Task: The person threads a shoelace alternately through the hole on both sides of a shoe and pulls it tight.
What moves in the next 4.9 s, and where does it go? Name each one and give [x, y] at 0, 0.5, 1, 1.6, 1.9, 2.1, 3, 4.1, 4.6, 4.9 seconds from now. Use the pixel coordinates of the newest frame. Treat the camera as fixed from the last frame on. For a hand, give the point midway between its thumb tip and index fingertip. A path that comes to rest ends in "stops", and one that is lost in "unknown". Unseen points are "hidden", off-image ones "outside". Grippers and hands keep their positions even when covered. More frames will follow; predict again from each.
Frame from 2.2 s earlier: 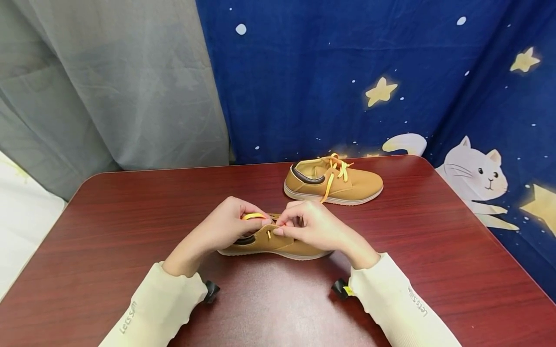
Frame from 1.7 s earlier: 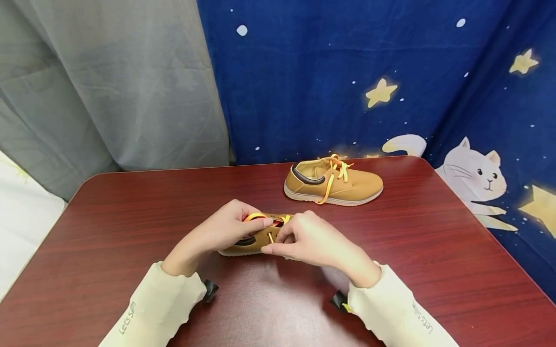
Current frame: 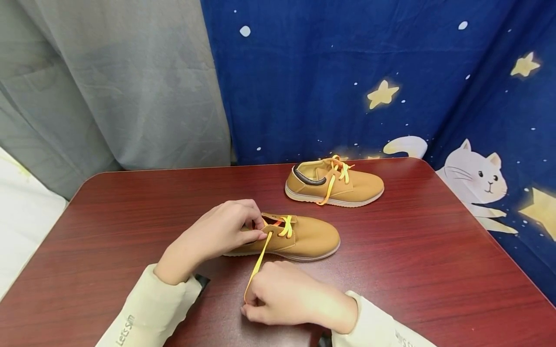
left hand: [257, 237] [257, 235] [255, 231] [239, 206] [241, 208] [244, 208] [253, 209] [252, 198] [239, 183] [252, 194]
right hand: [249, 315] outside outside [233, 333] [244, 282] [258, 244] [270, 230] [275, 229] [270, 220] [270, 219]

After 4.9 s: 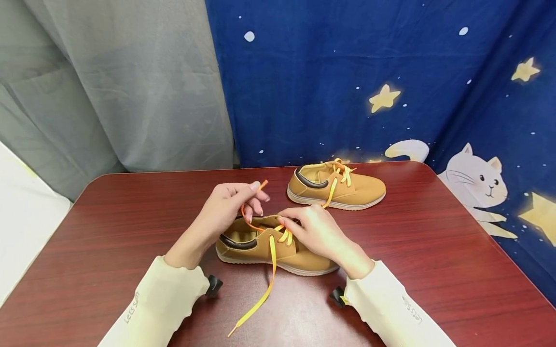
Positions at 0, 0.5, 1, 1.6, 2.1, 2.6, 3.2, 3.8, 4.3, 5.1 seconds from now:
left hand: [255, 196] [263, 225] [264, 227] [265, 227] [267, 227] [271, 228] [264, 214] [264, 222] [266, 219] [266, 218]
right hand: [272, 221] [273, 221] [273, 221] [273, 220] [275, 220] [273, 216] [280, 207] [277, 217] [273, 218] [278, 205]

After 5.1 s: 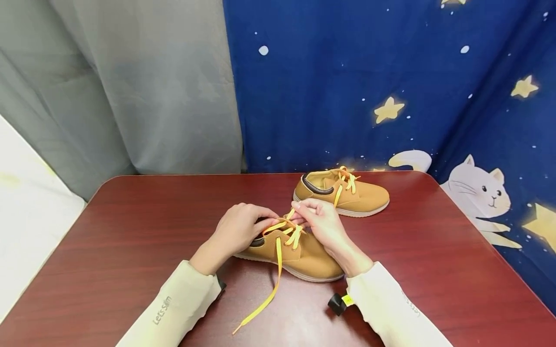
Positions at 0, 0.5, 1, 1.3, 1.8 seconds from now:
right hand: [285, 208] [282, 215] [288, 201] [294, 191] [298, 169]

